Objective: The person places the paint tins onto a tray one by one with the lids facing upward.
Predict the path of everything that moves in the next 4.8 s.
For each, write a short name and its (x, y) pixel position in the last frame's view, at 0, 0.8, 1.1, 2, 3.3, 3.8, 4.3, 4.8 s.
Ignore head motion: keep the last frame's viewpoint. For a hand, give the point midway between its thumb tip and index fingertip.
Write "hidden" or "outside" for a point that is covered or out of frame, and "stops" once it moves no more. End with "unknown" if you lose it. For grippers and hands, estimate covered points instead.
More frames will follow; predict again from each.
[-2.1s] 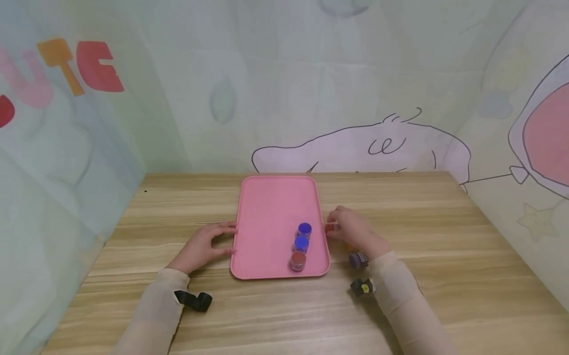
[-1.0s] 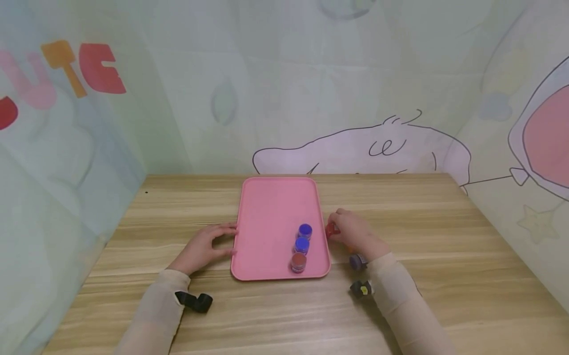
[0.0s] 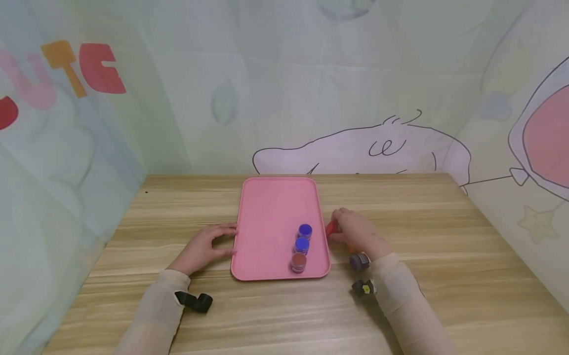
red paint tin: (331, 228) (330, 225) (327, 224) (320, 224) (307, 219) stops
right hand: (319, 233) (317, 228) (314, 226) (308, 227) (295, 219) (297, 219) (297, 219) (300, 214)

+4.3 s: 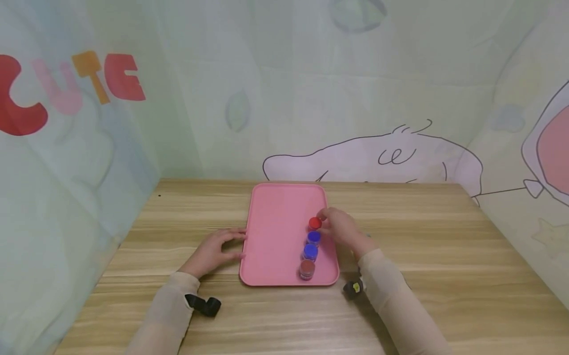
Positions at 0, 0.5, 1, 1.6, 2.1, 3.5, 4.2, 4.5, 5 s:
right hand: (305, 224) (308, 220) (315, 221) (323, 225) (333, 229) (348, 236) (348, 238) (349, 236) (349, 232)

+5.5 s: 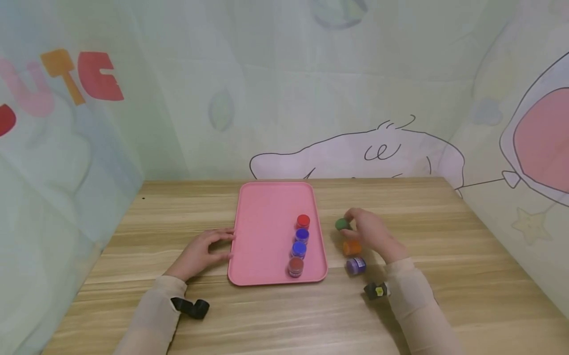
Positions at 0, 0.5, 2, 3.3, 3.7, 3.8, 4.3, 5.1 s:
green paint tin: (342, 226) (337, 227) (320, 229) (315, 233) stops
right hand: (331, 226) (326, 227) (309, 228) (304, 234) (304, 235) (304, 235) (305, 233) (311, 233)

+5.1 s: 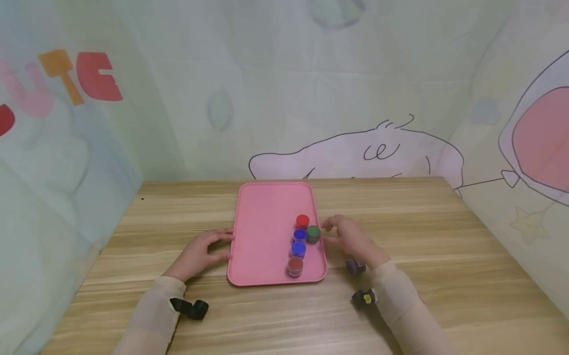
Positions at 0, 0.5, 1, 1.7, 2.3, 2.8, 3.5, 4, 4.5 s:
orange paint tin: (348, 249) (348, 249) (348, 249) (350, 247) (350, 248) (350, 246) (348, 245) (342, 243) (335, 243)
right hand: (310, 233) (317, 235) (329, 239) (335, 245) (336, 248) (336, 248) (334, 243) (330, 242) (323, 243)

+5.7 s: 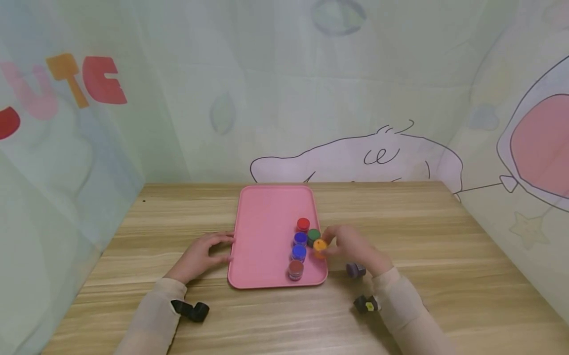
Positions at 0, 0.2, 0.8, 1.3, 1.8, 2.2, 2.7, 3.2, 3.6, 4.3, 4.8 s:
right hand: (308, 249) (306, 249) (305, 252) (306, 252) (306, 251) (306, 251) (308, 249) (313, 247) (316, 248) (328, 255) (336, 260)

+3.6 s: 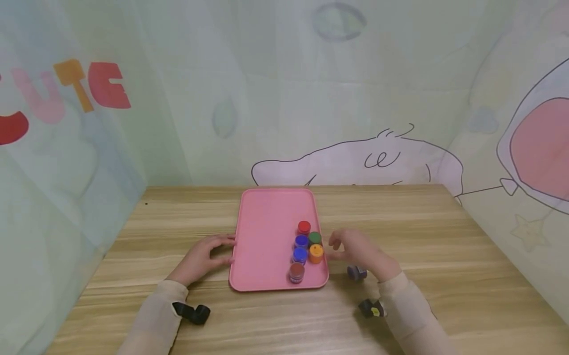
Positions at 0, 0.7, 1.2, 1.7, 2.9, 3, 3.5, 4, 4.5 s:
purple paint tin: (357, 272) (357, 272) (357, 272) (356, 271) (353, 269) (352, 268) (350, 266) (346, 265) (338, 263)
right hand: (317, 250) (329, 257) (337, 263) (341, 271) (340, 270) (340, 269) (338, 268) (333, 266) (326, 265)

